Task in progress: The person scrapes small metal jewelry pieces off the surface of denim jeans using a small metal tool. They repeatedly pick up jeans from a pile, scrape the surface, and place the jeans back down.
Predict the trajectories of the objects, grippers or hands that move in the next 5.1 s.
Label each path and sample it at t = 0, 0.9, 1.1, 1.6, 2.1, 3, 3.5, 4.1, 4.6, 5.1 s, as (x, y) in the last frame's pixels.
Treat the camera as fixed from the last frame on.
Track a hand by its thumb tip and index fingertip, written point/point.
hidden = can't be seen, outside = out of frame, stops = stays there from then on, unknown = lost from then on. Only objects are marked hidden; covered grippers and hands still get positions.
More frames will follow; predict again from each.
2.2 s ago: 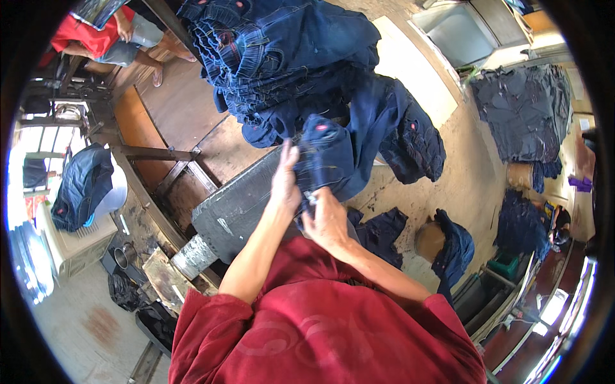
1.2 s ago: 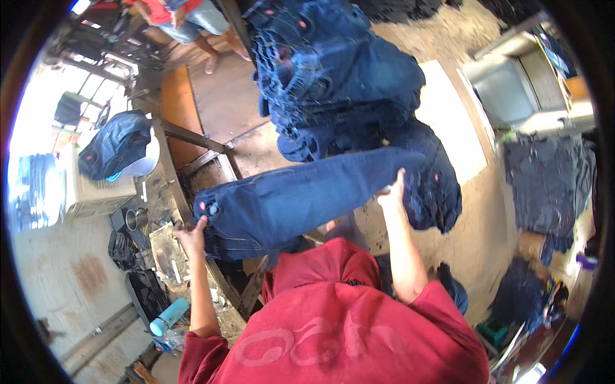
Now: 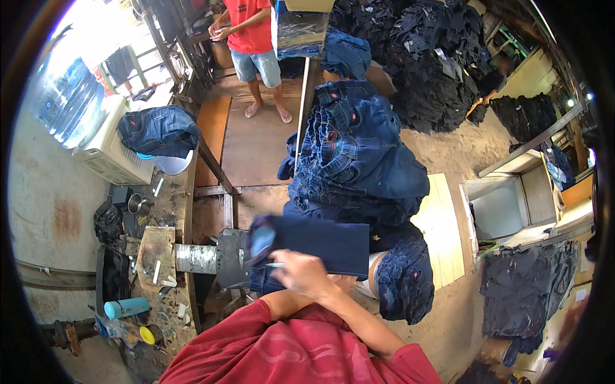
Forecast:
dark blue denim jeans: (317, 245) (303, 256) (305, 249) (318, 254) (320, 254) (277, 260) (314, 251) (362, 263) (380, 256) (331, 258)
small white and metal scraping tool: (276, 265) (351, 255) (314, 255) (367, 247) (403, 259) (335, 240) (467, 274) (462, 274) (460, 271) (468, 267)
left hand: (345, 296)/(353, 274) (259, 259)/(243, 250) (268, 259)/(265, 255) (300, 258)/(298, 243) (303, 261)/(298, 239) (255, 253)/(257, 242) (380, 268)/(394, 239) (434, 250)/(444, 236) (451, 228)/(457, 225) (273, 258)/(275, 236)
right hand: (275, 275)/(280, 261) (347, 255)/(351, 257) (294, 271)/(309, 259) (329, 265)/(352, 240) (386, 253)/(392, 257) (306, 236)/(320, 240) (455, 260)/(462, 267) (443, 278)/(453, 276) (439, 265)/(451, 264) (453, 258)/(462, 267)

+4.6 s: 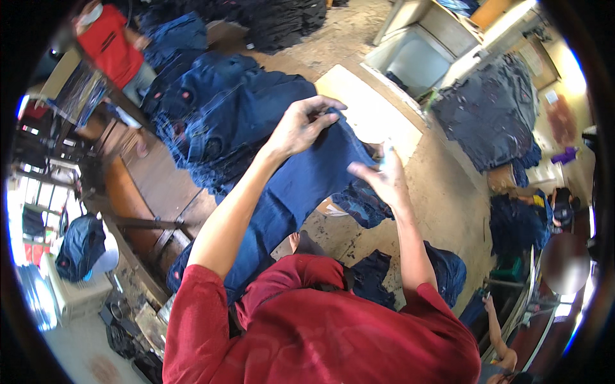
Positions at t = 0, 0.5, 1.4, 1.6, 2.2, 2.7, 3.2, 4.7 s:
dark blue denim jeans: (283, 200) (262, 224) (236, 248) (242, 238) (263, 211) (262, 217) (233, 255) (247, 240)
small white and metal scraping tool: (386, 152) (406, 134) (247, 189) (196, 271) (185, 254) (415, 116) (329, 192) (306, 202)
left hand: (336, 118)/(341, 110) (222, 263)/(209, 245) (309, 224)/(305, 203) (318, 231)/(314, 210) (305, 230)/(302, 211) (224, 263)/(202, 247) (231, 244)/(204, 220) (230, 211)/(226, 212)
right hand: (355, 162)/(370, 151) (384, 136)/(400, 139) (230, 207)/(226, 201) (200, 270)/(194, 267) (194, 250)/(190, 249) (384, 120)/(404, 125) (313, 196)/(324, 200) (295, 200)/(301, 205)

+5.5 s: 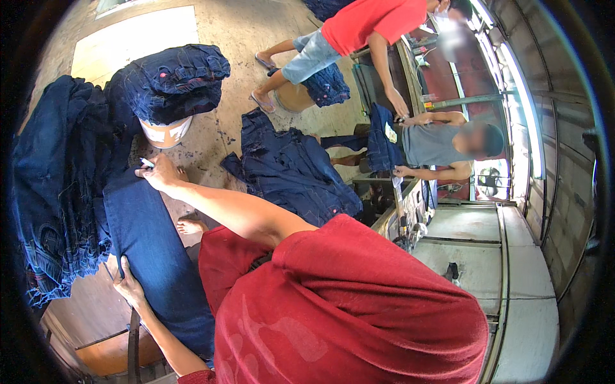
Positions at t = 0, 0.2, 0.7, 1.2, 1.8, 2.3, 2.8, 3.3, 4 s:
dark blue denim jeans: (154, 250) (153, 250) (157, 253) (157, 253) (160, 255) (163, 258) (161, 254) (159, 254) (151, 249)
small white and metal scraping tool: (147, 162) (148, 162) (148, 162) (149, 162) (194, 154) (221, 158) (315, 97) (366, 63) hidden
left hand: (120, 256)/(125, 265) (122, 256)/(121, 259) (124, 256)/(123, 261) (122, 256)/(126, 265) (125, 256)/(130, 259) (131, 250)/(132, 253) (122, 257)/(128, 266) (124, 260)/(130, 270) (125, 268)/(132, 285)
right hand: (138, 173)/(146, 172) (138, 172)/(145, 171) (138, 173)/(145, 173) (138, 174)/(145, 174) (183, 155)/(186, 162) (218, 160)/(219, 168) (306, 97)/(312, 106) (361, 59)/(363, 73) (375, 22)/(368, 31)

